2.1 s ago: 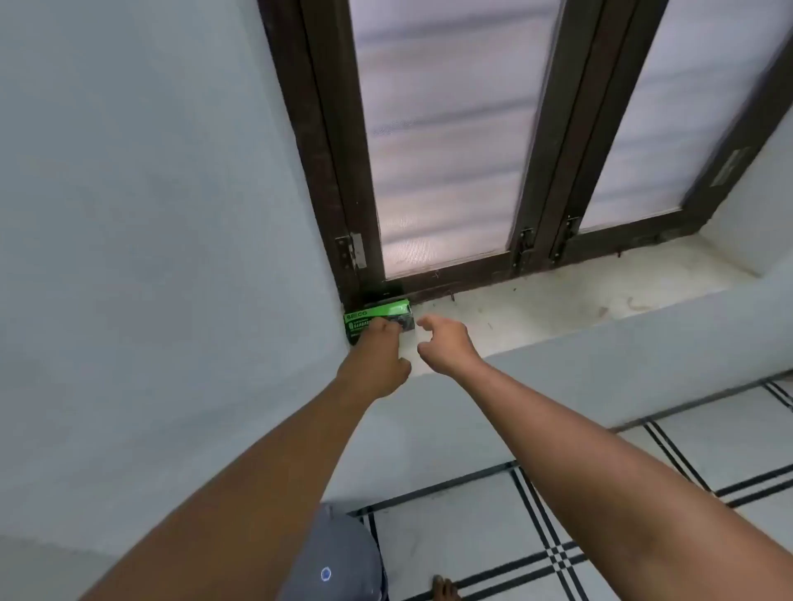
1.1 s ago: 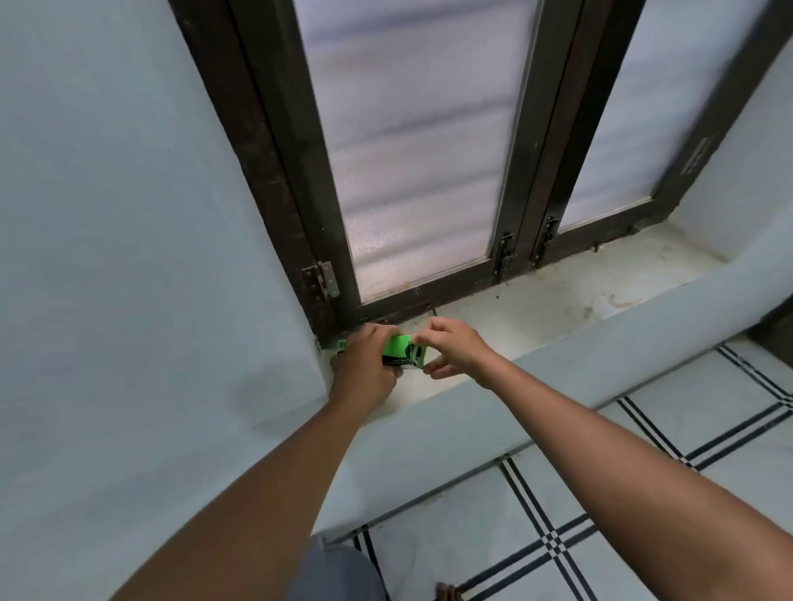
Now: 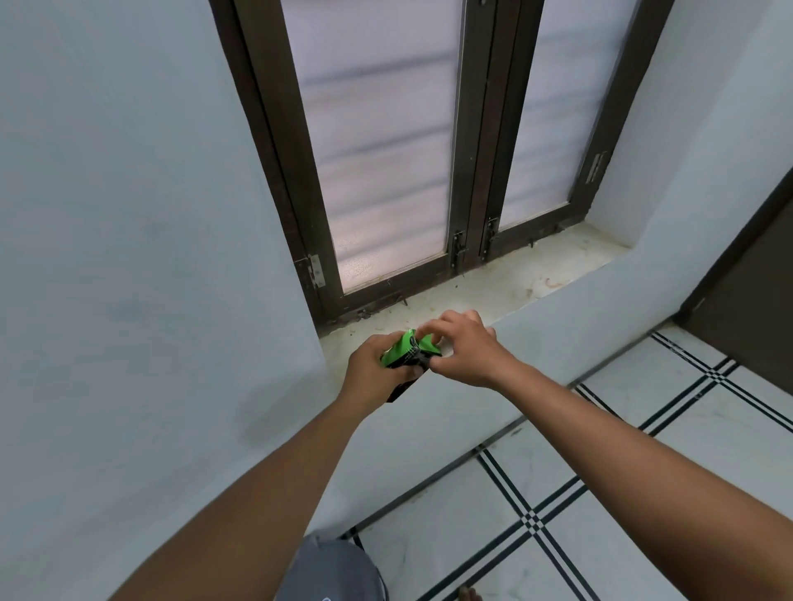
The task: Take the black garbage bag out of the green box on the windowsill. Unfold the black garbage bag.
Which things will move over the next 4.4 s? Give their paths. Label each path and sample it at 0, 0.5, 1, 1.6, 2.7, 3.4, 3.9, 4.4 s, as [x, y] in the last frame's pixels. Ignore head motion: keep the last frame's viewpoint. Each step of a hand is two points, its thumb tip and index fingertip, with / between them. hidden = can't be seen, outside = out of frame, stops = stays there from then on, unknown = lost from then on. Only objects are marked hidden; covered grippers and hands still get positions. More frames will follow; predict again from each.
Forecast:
green and black garbage bag box: [403, 361] [424, 356] [430, 345] [422, 294] hidden hidden [356, 318] [356, 318]
roll of black garbage bags: hidden hidden hidden [453, 332] [368, 327] [356, 331] [388, 329] [375, 332]
black garbage bag: hidden hidden hidden hidden [420, 311] [431, 310] [427, 334] [451, 325]
left hand: [420, 365]/[405, 333] [434, 374]/[421, 336] [439, 364]/[423, 324] [415, 311]/[422, 278] [383, 304]/[380, 313] [381, 319]/[371, 319] [403, 317]/[398, 318] [395, 320]/[390, 320]
right hand: [431, 357]/[415, 337] [436, 346]/[446, 351] [446, 321]/[455, 326] [445, 309]/[434, 317] [451, 300]/[446, 299] [474, 305]/[467, 294] [396, 314]/[405, 320] [454, 315]/[454, 311]

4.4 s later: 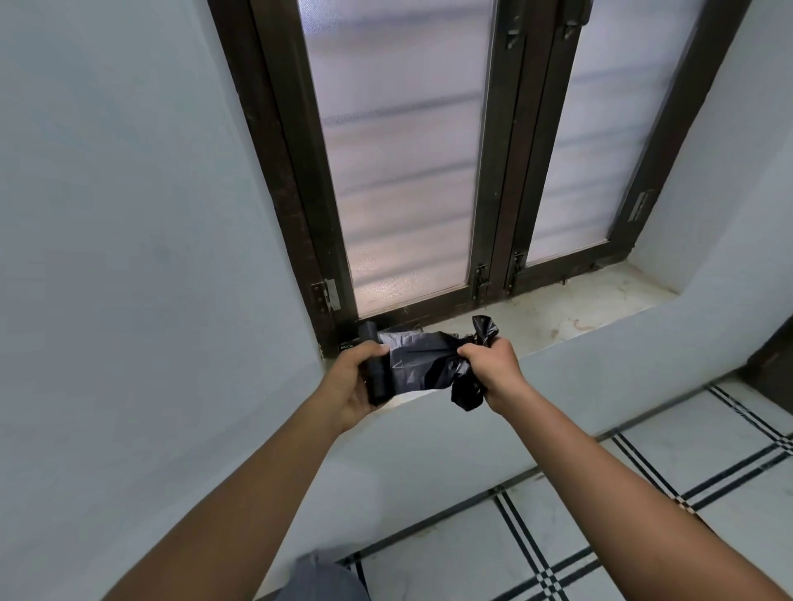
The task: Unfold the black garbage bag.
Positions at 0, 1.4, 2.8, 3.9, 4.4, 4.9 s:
roll of black garbage bags: [374, 363] [371, 363] [370, 367] [361, 352] [373, 356] [379, 333]
black garbage bag: [454, 363] [454, 396] [453, 389] [428, 358] [457, 398] [448, 411]
left hand: [393, 354]/[392, 352] [395, 356]/[383, 332] [403, 372]/[402, 353] [383, 357]/[364, 348] [395, 329]/[379, 332] [396, 312]/[400, 317]
right hand: [459, 353]/[461, 348] [413, 372]/[420, 388] [418, 374]/[433, 374] [448, 353]/[436, 356] [442, 334]/[440, 354] [405, 357]/[404, 354]

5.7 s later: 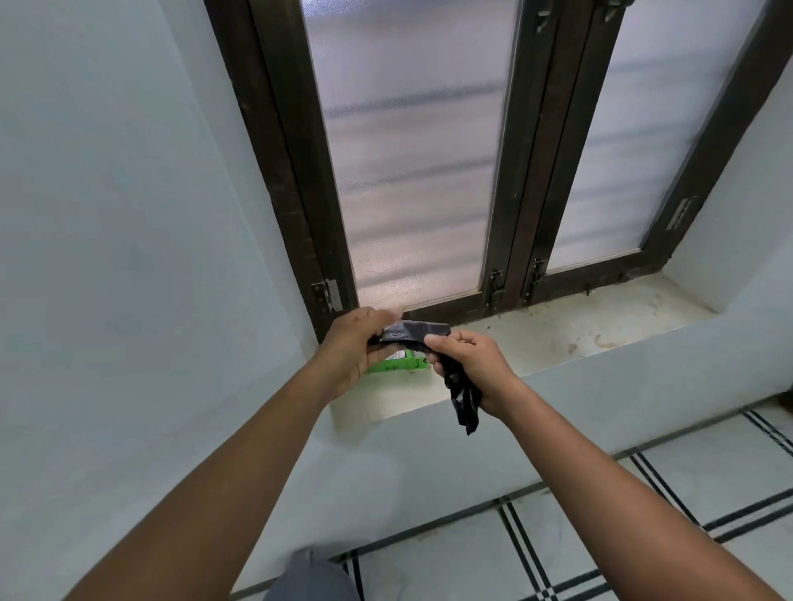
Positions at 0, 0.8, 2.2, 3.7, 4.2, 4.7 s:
green and black garbage bag box: [394, 359] [394, 359] [388, 342] stops
roll of black garbage bags: [406, 332] [402, 325] [428, 311] [385, 326] hidden hidden
black garbage bag: [463, 397] [457, 336] [467, 337] stops
left hand: [398, 323]/[387, 330] [394, 339]/[391, 321] [402, 350]/[393, 323] [392, 341]/[374, 319] [379, 331]/[380, 327] [397, 343]/[375, 325]
right hand: [427, 339]/[441, 347] [471, 338]/[481, 325] [442, 314]/[435, 305] [391, 305]/[392, 295] [398, 312]/[390, 309] [375, 321]/[380, 321]

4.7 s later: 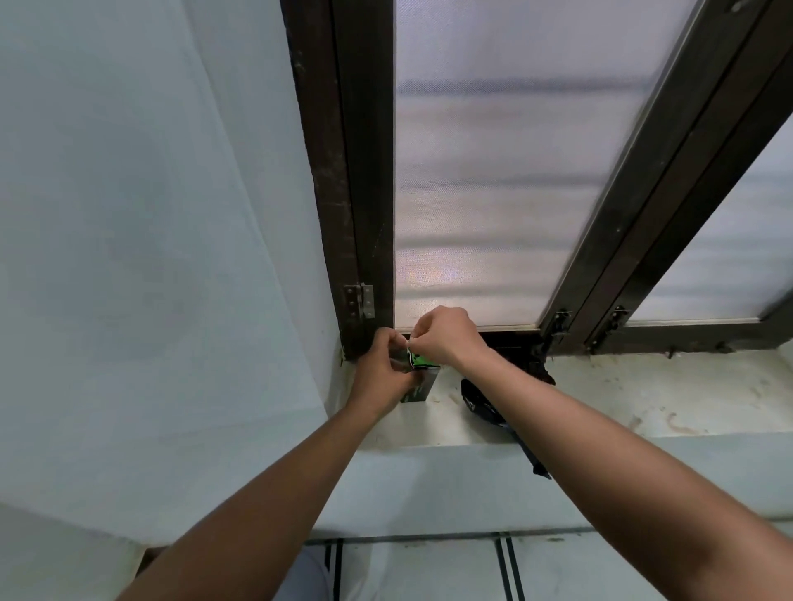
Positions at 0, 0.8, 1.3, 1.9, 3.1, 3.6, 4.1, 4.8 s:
green and black garbage bag box: [419, 373] [411, 358] [388, 372] [381, 381] stops
black garbage bag: [502, 403] [502, 403] [502, 403] [467, 411] outside outside hidden hidden
left hand: [427, 373]/[407, 346] [410, 378]/[407, 348] [373, 387]/[392, 356] [480, 421]/[450, 392] [345, 522]/[317, 543] outside outside outside
right hand: [408, 341]/[413, 341] [428, 353]/[435, 336] [446, 375]/[435, 357] [467, 379]/[468, 381] [351, 560]/[351, 565] outside outside outside

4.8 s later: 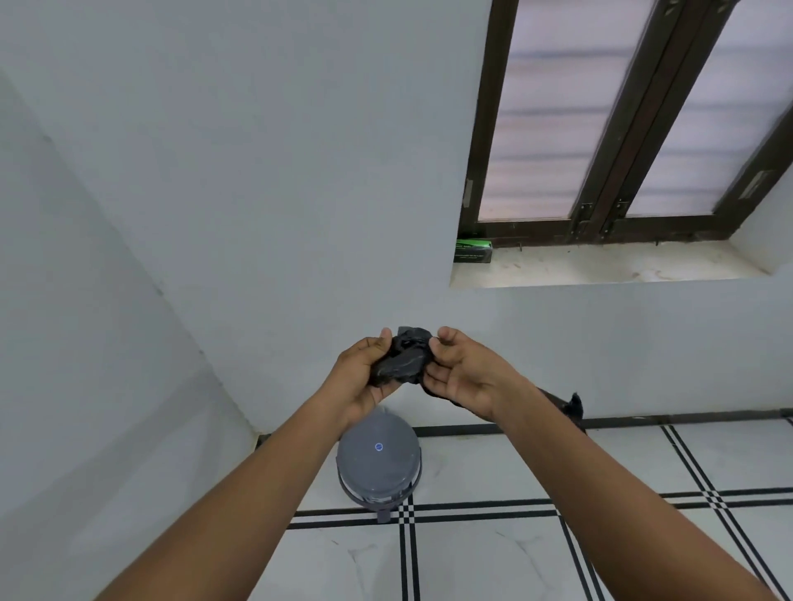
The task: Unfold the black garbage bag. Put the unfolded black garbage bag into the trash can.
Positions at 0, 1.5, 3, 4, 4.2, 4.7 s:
black garbage bag: [413, 362] [321, 391] [318, 367] [336, 426] [341, 395] [330, 414]
left hand: [391, 331]/[395, 348] [261, 387]/[283, 377] [278, 380]/[272, 354] [278, 414]/[275, 395] [270, 437]/[270, 411] [252, 439]/[258, 419]
right hand: [425, 347]/[434, 338] [384, 409]/[383, 404] [390, 365]/[395, 329] [416, 411]/[419, 384] [420, 426]/[422, 415] [391, 421]/[389, 413]

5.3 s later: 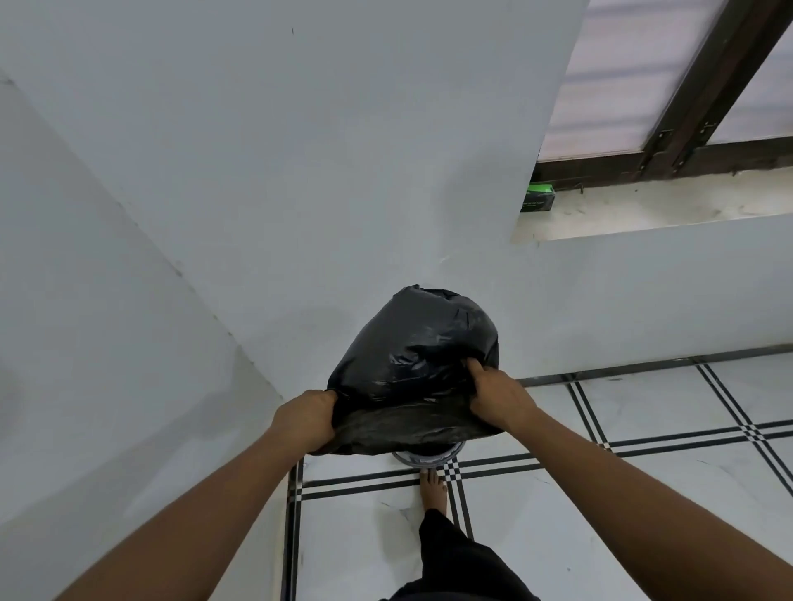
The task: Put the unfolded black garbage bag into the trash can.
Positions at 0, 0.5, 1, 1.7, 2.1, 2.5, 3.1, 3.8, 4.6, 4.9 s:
black garbage bag: [413, 373] [409, 407] [413, 439] [417, 416] [416, 421] [428, 414] [421, 411] [425, 411] [424, 420] [425, 418]
left hand: [326, 426]/[330, 412] [339, 452]/[341, 450] [364, 478]/[363, 472] [392, 421]/[393, 407] [395, 424]/[399, 403] [388, 417]/[396, 387] [380, 413]/[397, 389] [382, 415]/[387, 421] [392, 458]/[392, 452] [406, 456]/[403, 455]
right hand: [473, 396]/[466, 360] [460, 408]/[452, 410] [440, 428]/[444, 436] [438, 424]/[437, 418] [421, 422]/[425, 423] [460, 399]/[448, 394] [456, 392]/[445, 383] [471, 414]/[463, 412] [468, 442]/[463, 435] [464, 445]/[458, 436]

